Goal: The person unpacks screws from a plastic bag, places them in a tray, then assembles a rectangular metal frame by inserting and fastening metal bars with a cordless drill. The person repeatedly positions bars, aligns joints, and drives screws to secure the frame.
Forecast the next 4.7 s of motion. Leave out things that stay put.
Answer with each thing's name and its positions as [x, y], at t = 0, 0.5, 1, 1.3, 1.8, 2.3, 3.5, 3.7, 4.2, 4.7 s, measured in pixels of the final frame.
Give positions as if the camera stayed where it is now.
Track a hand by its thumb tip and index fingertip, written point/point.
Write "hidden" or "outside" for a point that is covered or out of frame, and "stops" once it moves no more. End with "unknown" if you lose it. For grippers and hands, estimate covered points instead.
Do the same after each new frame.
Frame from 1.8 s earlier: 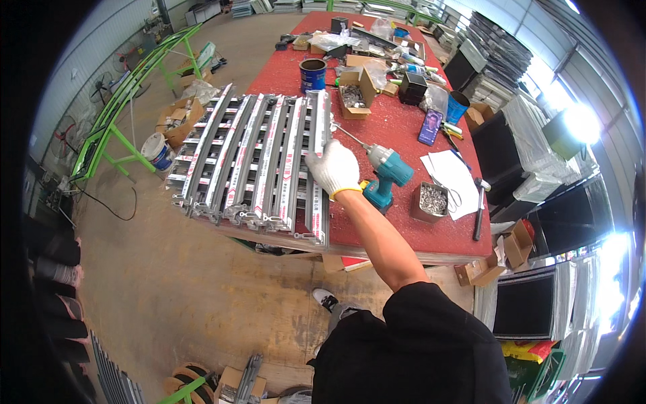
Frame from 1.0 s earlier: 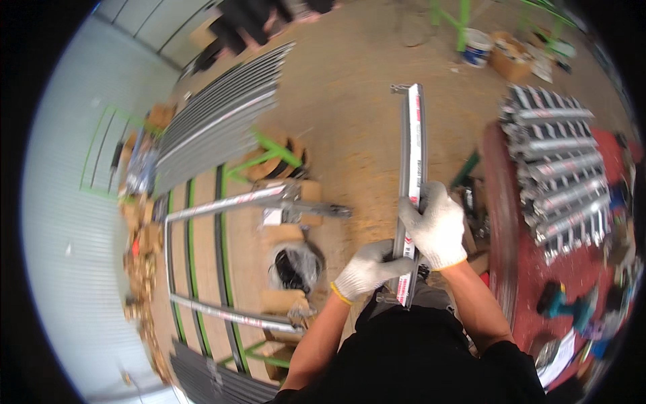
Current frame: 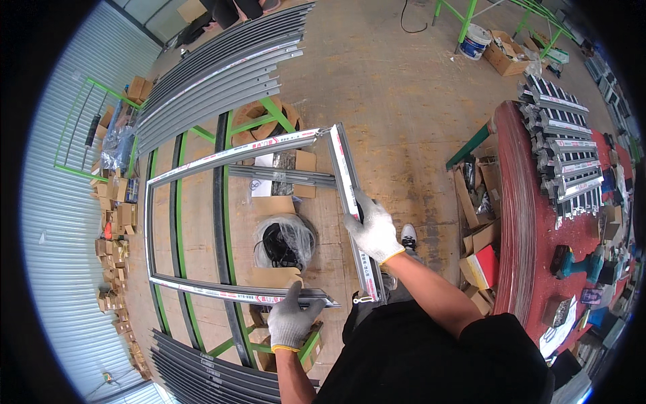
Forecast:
short grey metal bar with printed white tape: [355, 209] [343, 209] [340, 210] [339, 210] [338, 212] [338, 211] [317, 213] stops
three-sided metal frame with printed white tape: [149, 229] [153, 232] [159, 235] [159, 235] [159, 237] [153, 239] [240, 150] stops
left hand: [321, 302]/[295, 288] [316, 307]/[303, 286] [314, 303]/[299, 284] [314, 300]/[301, 283] [303, 301]/[293, 289] [290, 282]/[300, 292] [268, 286]/[276, 282] [298, 271]/[302, 269] [387, 256]/[386, 262] [420, 243]/[417, 257]
right hand: [350, 217]/[357, 192] [338, 213]/[345, 189] [332, 211]/[341, 186] [333, 209]/[344, 185] [336, 229]/[349, 209] [339, 267]/[358, 268] [421, 276]/[421, 274] [480, 293]/[480, 290] [501, 301]/[499, 299] [537, 326]/[530, 328]

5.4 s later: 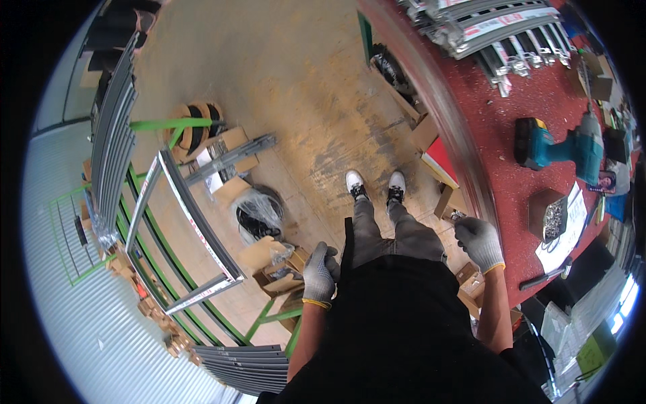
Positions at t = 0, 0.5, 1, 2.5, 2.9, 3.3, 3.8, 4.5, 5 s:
dark blue tin can with metal rim: [572, 24] [572, 24] [572, 24] [572, 24] [572, 24] hidden hidden [577, 125] [577, 134]
left hand: [320, 243]/[332, 253] [306, 209]/[318, 215] [330, 152]/[332, 164] [428, 156]/[430, 168] [434, 150]/[436, 162] [432, 151]/[435, 163] [425, 158]/[427, 169] [406, 192]/[407, 207] [394, 199]/[397, 212]
right hand: [461, 228]/[458, 229] [448, 227]/[446, 225] [593, 227]/[584, 224] [611, 157]/[609, 148] [617, 156]/[615, 152] [577, 30]/[572, 24] unknown

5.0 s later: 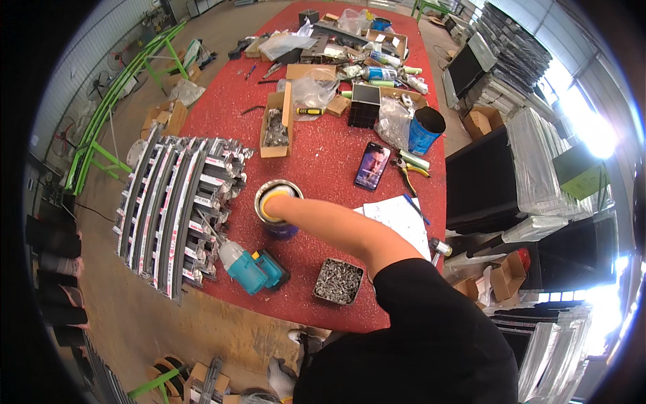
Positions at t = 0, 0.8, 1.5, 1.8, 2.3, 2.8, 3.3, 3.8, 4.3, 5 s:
left hand: [270, 359]/[281, 363] [282, 370]/[286, 369] [276, 367]/[288, 370] [278, 368]/[289, 371] [273, 366]/[283, 371] [260, 365]/[269, 371] [258, 370]/[269, 374] [258, 369]/[268, 375] [253, 371]/[261, 376] [239, 383]/[246, 388]
right hand: [274, 224]/[278, 222] [274, 226]/[280, 224] [270, 219]/[276, 218] [267, 215]/[273, 214] [285, 226]/[283, 222] [303, 295]/[303, 294] [320, 292]/[318, 287] [310, 301]/[315, 299] [283, 335]/[287, 330] [244, 386]/[242, 381]

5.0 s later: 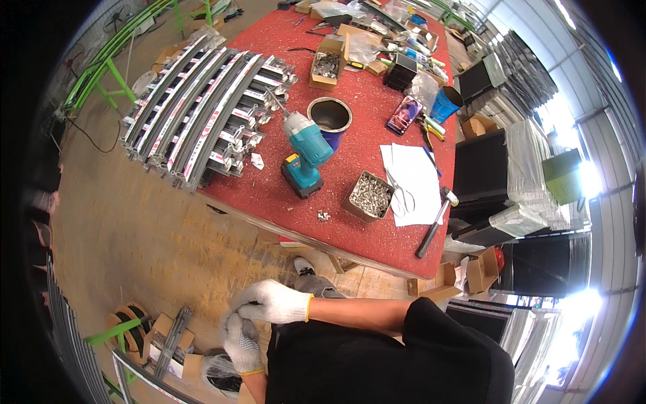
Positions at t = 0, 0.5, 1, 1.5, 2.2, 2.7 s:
short grey metal bar with printed white tape: [153, 383] [153, 383] [147, 394] [152, 402] outside [143, 401]
left hand: [233, 313]/[240, 322] [229, 342]/[236, 345] [182, 397]/[186, 403] outside outside [188, 388]/[195, 393]
right hand: [244, 313]/[239, 308] [241, 332]/[239, 326] [227, 377]/[233, 377] [222, 392]/[225, 389] [208, 391]/[213, 388] [212, 381]/[217, 380]

